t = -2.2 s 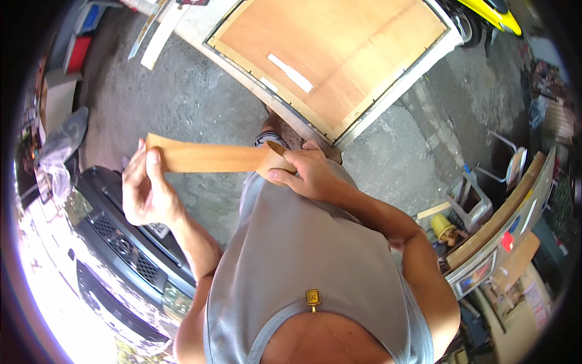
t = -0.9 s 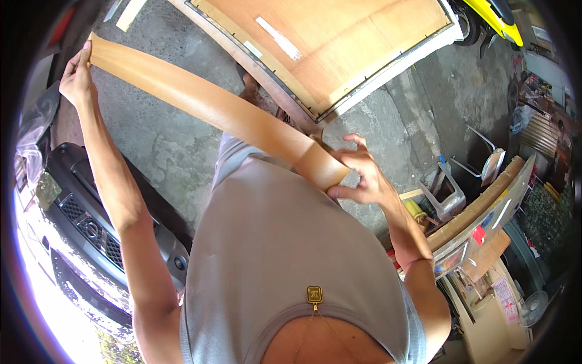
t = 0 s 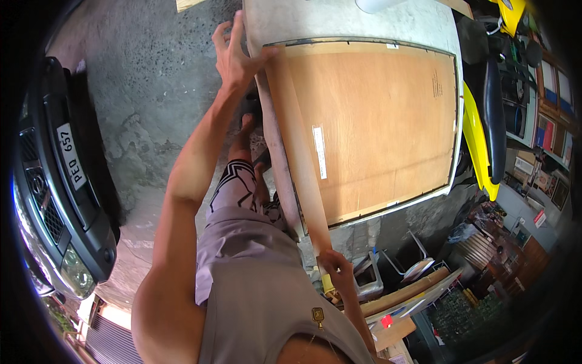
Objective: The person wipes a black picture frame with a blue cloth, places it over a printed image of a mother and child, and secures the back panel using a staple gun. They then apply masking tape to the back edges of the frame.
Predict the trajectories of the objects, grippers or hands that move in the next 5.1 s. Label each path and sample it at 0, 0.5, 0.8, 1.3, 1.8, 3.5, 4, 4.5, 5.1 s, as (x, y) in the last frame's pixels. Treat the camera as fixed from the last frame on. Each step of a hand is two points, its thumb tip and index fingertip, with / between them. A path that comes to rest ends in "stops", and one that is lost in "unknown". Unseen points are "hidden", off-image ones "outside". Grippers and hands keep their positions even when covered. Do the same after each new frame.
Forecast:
roll of brown masking tape: (326, 268) (329, 260) (328, 260) (328, 254) (326, 251) (316, 250) (316, 251) (316, 251) (315, 245)
left hand: (272, 45)/(263, 37) (271, 49)/(270, 43) (278, 44)/(276, 39) (274, 45)/(273, 39) (273, 43)/(272, 30) unknown
right hand: (323, 263)/(326, 252) (325, 264)/(328, 254) (325, 265)/(324, 259) (322, 262)/(321, 256) (320, 261)/(319, 254) (311, 244)/(309, 241) (311, 246)/(309, 241) (310, 241)/(308, 239) (307, 231)/(307, 229)

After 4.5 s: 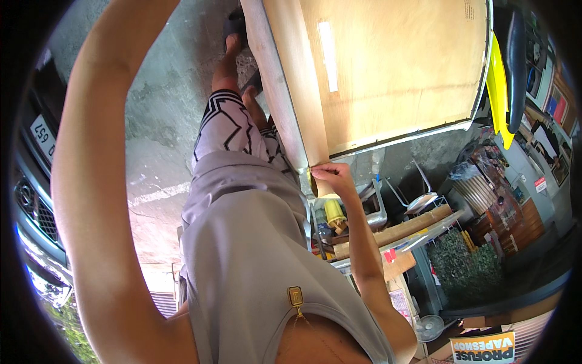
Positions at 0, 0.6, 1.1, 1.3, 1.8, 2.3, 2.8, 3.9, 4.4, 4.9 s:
roll of brown masking tape: (322, 185) (320, 178) (320, 168) (323, 169) (322, 168) (330, 169) (324, 180) stops
left hand: outside (331, 158)/(352, 135) unknown
right hand: (314, 174)/(312, 170) (310, 161)/(310, 158) (310, 165)/(313, 156) (307, 161)/(316, 162) (312, 158)/(315, 159) (325, 152)/(327, 154) (306, 156)/(308, 154) (241, 18)/(267, 19) (213, 80)/(223, 81) (199, 197)/(196, 191)

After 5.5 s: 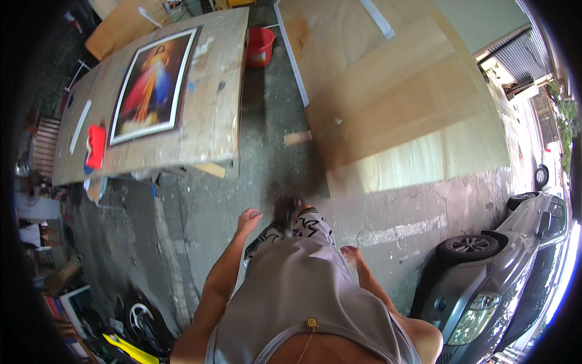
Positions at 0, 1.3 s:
left hand: (261, 215)/(257, 212) outside
right hand: (340, 250)/(339, 250) (299, 10)/(301, 13)

